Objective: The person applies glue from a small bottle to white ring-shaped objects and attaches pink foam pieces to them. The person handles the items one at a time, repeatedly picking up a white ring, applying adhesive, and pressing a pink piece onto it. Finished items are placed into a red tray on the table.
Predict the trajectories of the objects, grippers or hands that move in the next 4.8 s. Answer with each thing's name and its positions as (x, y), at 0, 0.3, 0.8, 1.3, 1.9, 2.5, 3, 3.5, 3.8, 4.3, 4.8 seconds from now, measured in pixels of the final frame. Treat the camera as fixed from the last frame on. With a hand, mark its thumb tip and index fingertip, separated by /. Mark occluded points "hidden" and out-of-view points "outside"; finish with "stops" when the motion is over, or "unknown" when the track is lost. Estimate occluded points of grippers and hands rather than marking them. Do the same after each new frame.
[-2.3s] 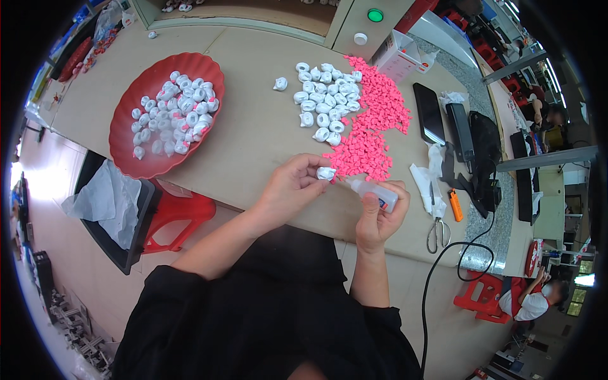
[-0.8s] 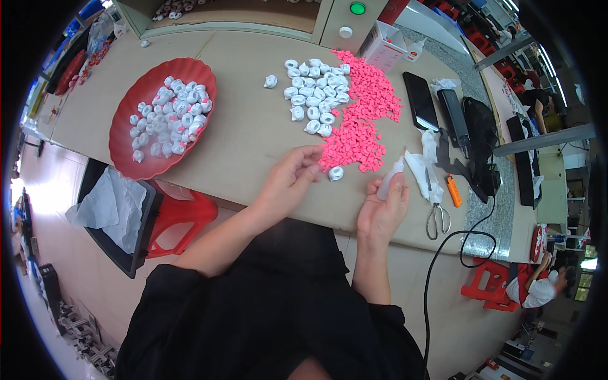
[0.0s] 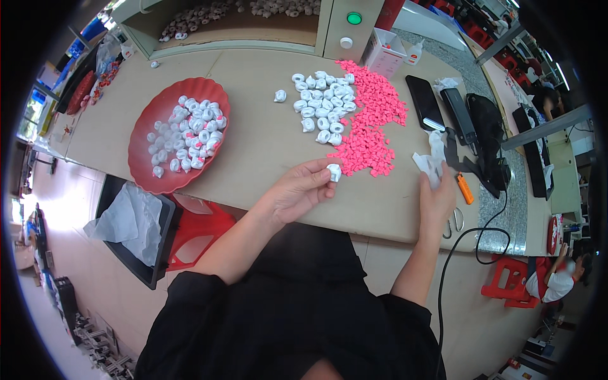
small glue bottle: (426, 187) (436, 188) (385, 207) (378, 201) (371, 198) (377, 199) (379, 198) (390, 198) (381, 198) (370, 191) (377, 194)
white ring-shaped piece: (333, 172) (330, 175) (334, 186) (339, 187) (338, 192) (337, 187) (336, 186) (333, 185) (334, 184) (337, 188) (337, 180)
white tissue: (427, 167) (427, 174) (348, 205) (348, 202) (341, 201) (346, 205) (349, 203) (357, 202) (350, 202) (341, 207) (346, 207)
left hand: (327, 172)/(339, 163) (327, 178)/(332, 166) (335, 195)/(332, 177) (340, 196)/(339, 179) (341, 198)/(340, 186) (339, 196)/(334, 181) (340, 199)/(331, 183) (334, 194)/(326, 180) (333, 192)/(330, 178) (337, 194)/(336, 182) (337, 188)/(335, 177)
right hand: (426, 175)/(434, 170) (429, 181)/(432, 178) (368, 199)/(366, 196) (364, 191)/(360, 191) (352, 189)/(351, 191) (359, 188)/(358, 189) (360, 188)/(358, 189) (374, 190)/(371, 186) (363, 189)/(360, 186) (354, 185)/(350, 184) (365, 188)/(365, 186)

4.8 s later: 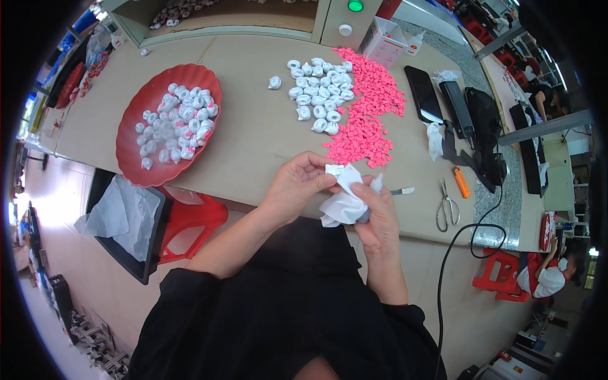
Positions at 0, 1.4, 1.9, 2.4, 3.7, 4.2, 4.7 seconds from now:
small glue bottle: (375, 186) (367, 193) (373, 192) (446, 190) (383, 186) (371, 190) (370, 192)
white ring-shaped piece: (333, 171) (337, 186) (337, 187) (334, 177) (335, 175) (337, 179) (337, 180)
white tissue: (344, 199) (334, 211) (339, 205) (425, 184) stops
small pink foam piece: hidden hidden hidden hidden (357, 178) (341, 186) (340, 184)
left hand: (334, 179)/(332, 168) (337, 198)/(330, 181) (337, 196)/(329, 179) (331, 183)/(330, 169) (333, 183)/(339, 164) (335, 188)/(344, 171) (332, 188)/(341, 171)
right hand: (363, 180)/(362, 177) (348, 187)/(346, 188) (356, 185)/(353, 186) (441, 179)/(457, 176) (362, 179)/(362, 175) (346, 186)/(352, 181) (346, 186)/(351, 181)

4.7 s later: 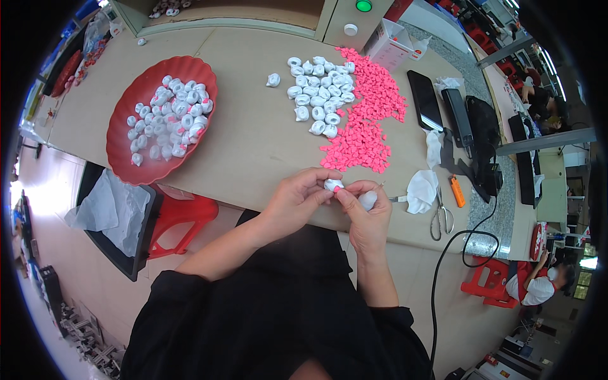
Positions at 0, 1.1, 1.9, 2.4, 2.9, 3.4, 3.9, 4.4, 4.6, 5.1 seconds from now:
small glue bottle: (367, 199) (352, 173) (349, 172) (361, 166) (357, 169) (348, 179) (358, 178) (370, 169) (361, 160) (404, 146)
white ring-shaped piece: (333, 185) (323, 156) (324, 155) (329, 157) (325, 154) (324, 157) (328, 158) (218, 111) hidden hidden
small pink foam piece: (336, 190) (328, 161) (329, 158) (334, 154) (331, 156) (330, 160) (333, 162) (227, 111) hidden hidden
left hand: (327, 193)/(337, 176) (323, 160)/(331, 149) (325, 157)/(331, 146) (325, 153)/(331, 148) (330, 160)/(333, 145) (327, 161)/(333, 145) (328, 164)/(334, 146) (226, 121)/(220, 105) (269, 125)/(265, 113) (324, 136)/(325, 128)
right hand: (342, 192)/(347, 187) (334, 164)/(334, 157) (335, 162)/(335, 158) (339, 158)/(337, 158) (336, 160)/(335, 155) (335, 166)/(335, 160) (339, 166)/(338, 156) (357, 158)/(365, 149) (359, 152)/(363, 141) (403, 148)/(404, 137)

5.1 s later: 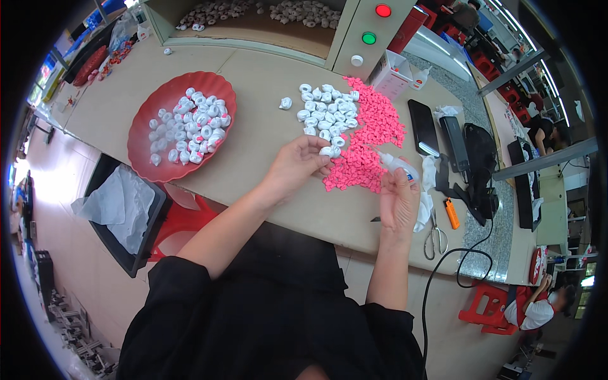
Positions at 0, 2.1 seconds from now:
small glue bottle: (399, 168) (371, 183)
white ring-shaped piece: (327, 152) (330, 166)
left hand: (327, 157)/(328, 150) (333, 174)/(334, 161)
right hand: (397, 169)/(400, 159) (363, 183)/(372, 175)

